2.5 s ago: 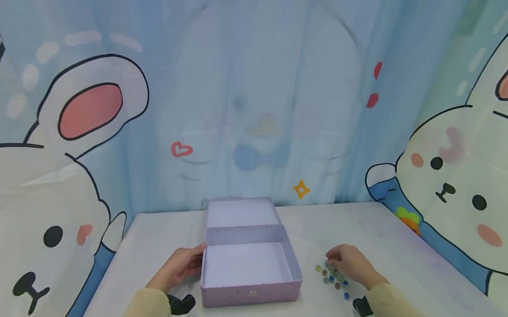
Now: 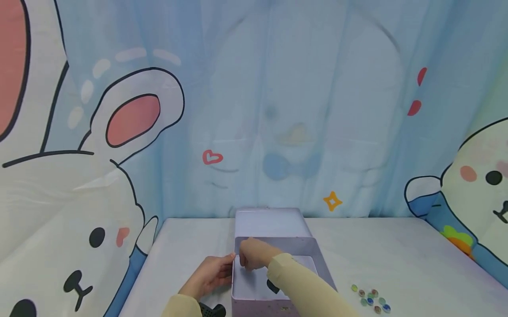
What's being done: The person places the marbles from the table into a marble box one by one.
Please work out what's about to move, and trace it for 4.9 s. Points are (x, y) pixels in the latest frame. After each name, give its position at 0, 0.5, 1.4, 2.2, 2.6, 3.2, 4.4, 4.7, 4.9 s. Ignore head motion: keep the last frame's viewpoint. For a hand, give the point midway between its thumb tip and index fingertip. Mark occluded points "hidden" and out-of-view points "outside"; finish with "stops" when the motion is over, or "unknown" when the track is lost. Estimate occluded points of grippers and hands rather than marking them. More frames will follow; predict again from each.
dark reddish-brown marble: (374, 292) (374, 292) (374, 292) (376, 293) (384, 271) (306, 236) (258, 276) (261, 285) (261, 285)
right hand: (262, 264) (264, 256) (385, 263) (384, 286) (393, 263) (319, 231) (270, 270) (272, 266) (275, 260)

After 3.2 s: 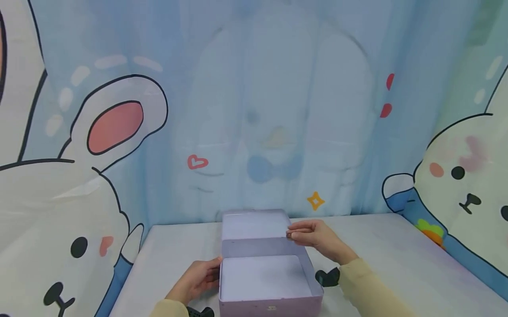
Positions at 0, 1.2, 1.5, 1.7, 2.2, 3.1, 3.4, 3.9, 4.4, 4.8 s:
dark reddish-brown marble: (289, 234) (244, 275) (248, 284) stops
teal glass marble: (363, 293) (363, 293) (363, 293) (363, 293) (363, 293) (363, 294) (363, 293) (373, 271) (312, 239) (261, 245)
right hand: (303, 230) (258, 270) (259, 267) (262, 260) (326, 230) (371, 283) (370, 286) (381, 263) (325, 232) (274, 238)

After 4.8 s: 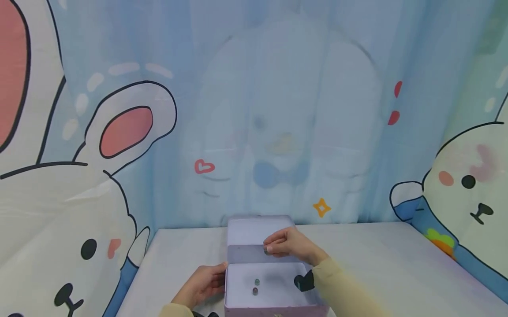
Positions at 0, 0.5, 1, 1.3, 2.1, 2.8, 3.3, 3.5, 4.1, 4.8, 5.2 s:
teal glass marble: (267, 250) (248, 270) hidden hidden (256, 303) stops
yellow glass marble: (345, 292) (345, 292) (345, 292) (345, 292) (345, 292) (345, 292) (346, 294) (345, 294) (355, 277) (303, 238) (278, 254)
right hand: (280, 243) (262, 268) (252, 272) (252, 273) (302, 240) (359, 268) (354, 281) (353, 285) (364, 269) (316, 230) (289, 249)

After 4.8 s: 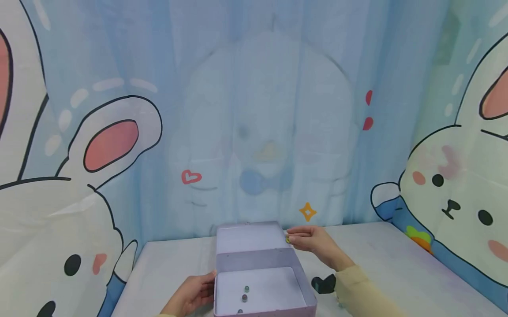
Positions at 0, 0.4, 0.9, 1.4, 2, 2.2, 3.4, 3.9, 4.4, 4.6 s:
yellow glass marble: (288, 240) (264, 257) (245, 273) (234, 281) (239, 307) stops
green glass marble: (347, 298) (347, 298) (347, 298) (347, 298) (347, 298) (347, 298) (347, 298) (347, 298) (359, 279) (340, 267)
right hand: (302, 233) (277, 253) (259, 268) (250, 276) (260, 262) (286, 248) (355, 287) (355, 287) (365, 270) (348, 260)

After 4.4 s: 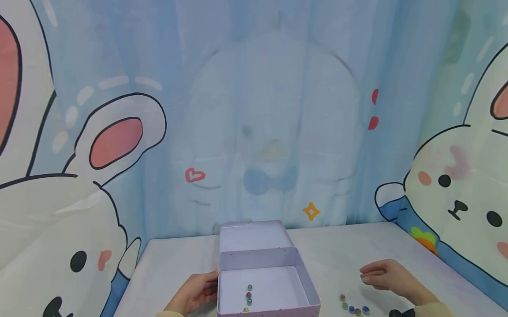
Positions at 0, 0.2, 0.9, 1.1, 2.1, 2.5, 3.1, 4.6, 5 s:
green glass marble: (364, 279) (344, 267) (266, 266) (259, 274) (246, 291) stops
brown glass marble: (342, 298) (342, 298) (342, 298) (342, 298) (342, 298) (342, 298) (342, 298) (359, 273) (304, 252)
right hand: (369, 271) (352, 260) (278, 262) (271, 268) (279, 257) (328, 244) (354, 282) (366, 266) (315, 247)

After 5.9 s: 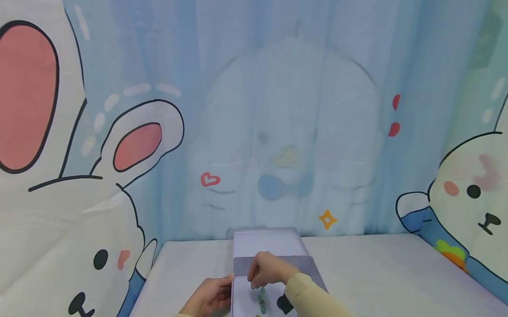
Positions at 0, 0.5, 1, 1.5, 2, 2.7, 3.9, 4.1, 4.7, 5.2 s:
brown glass marble: (253, 285) (249, 292) (246, 309) (246, 309) hidden hidden hidden hidden hidden hidden
blue glass marble: outside outside outside outside outside outside (347, 276) (304, 268) (267, 287) (267, 295)
right hand: (266, 280) (263, 287) (263, 281) (308, 253) (360, 266) (397, 316) (355, 268) (316, 263) (281, 281) (280, 284)

